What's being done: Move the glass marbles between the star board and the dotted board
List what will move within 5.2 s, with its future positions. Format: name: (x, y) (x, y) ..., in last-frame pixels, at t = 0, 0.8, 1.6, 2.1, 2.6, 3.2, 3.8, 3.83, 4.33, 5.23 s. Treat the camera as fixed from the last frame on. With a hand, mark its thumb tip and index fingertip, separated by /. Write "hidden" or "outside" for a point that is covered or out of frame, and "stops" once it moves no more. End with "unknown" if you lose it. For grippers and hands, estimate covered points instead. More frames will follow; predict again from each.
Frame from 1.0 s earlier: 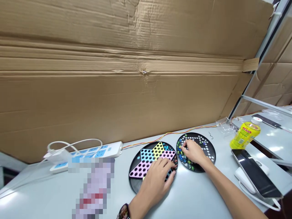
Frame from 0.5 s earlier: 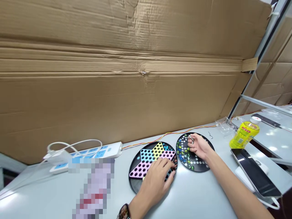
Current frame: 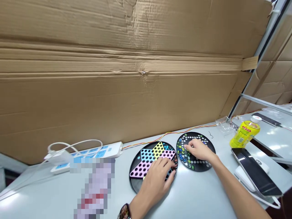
left hand: (173, 171)/(175, 170) (174, 172)/(176, 170) (173, 172)/(176, 170) (174, 171)/(176, 170) (173, 172)/(176, 170) (173, 172)/(176, 169) (173, 173)/(176, 170) (173, 174)/(176, 170) (149, 153)/(151, 152) (148, 151)/(153, 143)
right hand: (184, 145)/(194, 151) (182, 145)/(192, 152) (191, 139)/(194, 142) (186, 157)/(190, 164) (191, 168)/(188, 167) (185, 149)/(188, 152) (157, 140)/(159, 142) (156, 140)/(157, 142) (154, 147)/(153, 146) (154, 147)/(152, 143)

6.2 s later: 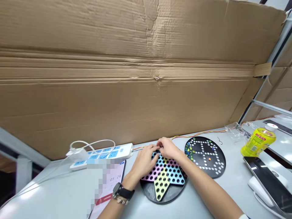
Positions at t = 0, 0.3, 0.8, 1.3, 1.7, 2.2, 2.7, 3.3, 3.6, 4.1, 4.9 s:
left hand: (158, 153)/(161, 149) (158, 153)/(161, 149) (159, 156)/(161, 149) (160, 154)/(162, 146) (162, 153)/(163, 147) (161, 152)/(163, 146) (162, 153)/(163, 147) (162, 154)/(164, 148) (163, 153)/(164, 148) (167, 156)/(169, 151) (186, 155)/(188, 157)
right hand: (161, 149)/(157, 149) (162, 149)/(159, 147) (168, 137)/(168, 138) (195, 152)/(189, 147) (191, 148)/(191, 147) (197, 138)/(199, 142) (191, 157)/(195, 159) (190, 156)/(190, 156) (194, 139)/(197, 145) (193, 140)/(194, 147) (190, 140)/(190, 145)

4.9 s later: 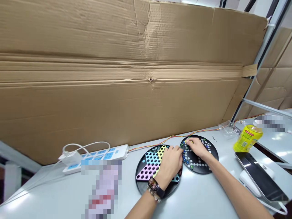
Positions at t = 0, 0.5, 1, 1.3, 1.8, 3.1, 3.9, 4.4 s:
bunch of yellow glass marbles: hidden (194, 142) (192, 145) (191, 145) (188, 150) (165, 188) hidden hidden
left hand: (181, 154)/(183, 156) (184, 156)/(186, 157) (187, 159)/(189, 161) (186, 150)/(188, 149) (182, 149)/(186, 151) (163, 151)/(166, 150) (164, 152)/(167, 151) (164, 152)/(167, 152)
right hand: (185, 140)/(186, 144) (191, 135)/(191, 140) (189, 137)/(189, 142) (187, 139)/(188, 143) (181, 143)/(184, 150) (160, 201)/(169, 193) (156, 201)/(163, 189) (156, 196)/(163, 191)

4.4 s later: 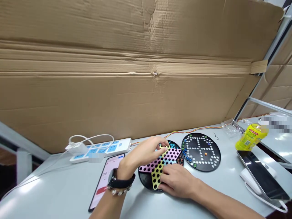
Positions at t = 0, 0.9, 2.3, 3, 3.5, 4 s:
bunch of dark blue glass marbles: (186, 155) (186, 156) (190, 157) (188, 148) hidden hidden
left hand: (167, 147)/(169, 147) (167, 149)/(169, 148) (182, 172)/(184, 166) (186, 149)/(189, 147) (181, 146)/(184, 143) (184, 149)/(186, 147)
right hand: (158, 188)/(164, 184) (190, 160)/(188, 159) (194, 161)/(190, 160) (185, 143)/(184, 146) (186, 143)/(190, 146) (184, 149)/(185, 149)

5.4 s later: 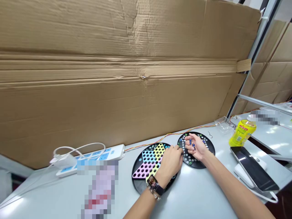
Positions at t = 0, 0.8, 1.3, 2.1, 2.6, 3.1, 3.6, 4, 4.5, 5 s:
left hand: (181, 155)/(182, 156) (178, 146)/(180, 143) (182, 147)/(183, 143) (180, 139)/(181, 137) (177, 140)/(178, 140) (147, 129)/(147, 131) (148, 129)/(149, 130) (152, 130)/(152, 132) stops
right hand: (188, 133)/(187, 138) (183, 136)/(185, 142) (191, 132)/(191, 136) (188, 133)/(189, 139) (182, 138)/(184, 144) (141, 166)/(148, 172) (140, 184)/(137, 184) (136, 186)/(136, 182) (136, 187)/(134, 185) (125, 193)/(134, 180)

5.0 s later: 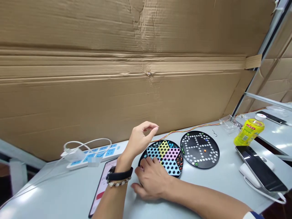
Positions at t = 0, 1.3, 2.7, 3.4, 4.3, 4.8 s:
bunch of green glass marbles: hidden hidden (191, 157) (189, 154) (190, 144) hidden
left hand: (159, 127)/(158, 129) (164, 130)/(164, 133) (189, 157)/(188, 160) (188, 159)/(186, 158) (187, 143)/(190, 141) (186, 143)/(188, 145)
right hand: (131, 187)/(139, 174) (192, 156)/(192, 153) (196, 163)/(193, 159) (191, 157)/(191, 156) (186, 133)/(187, 142) (203, 135)/(202, 134)

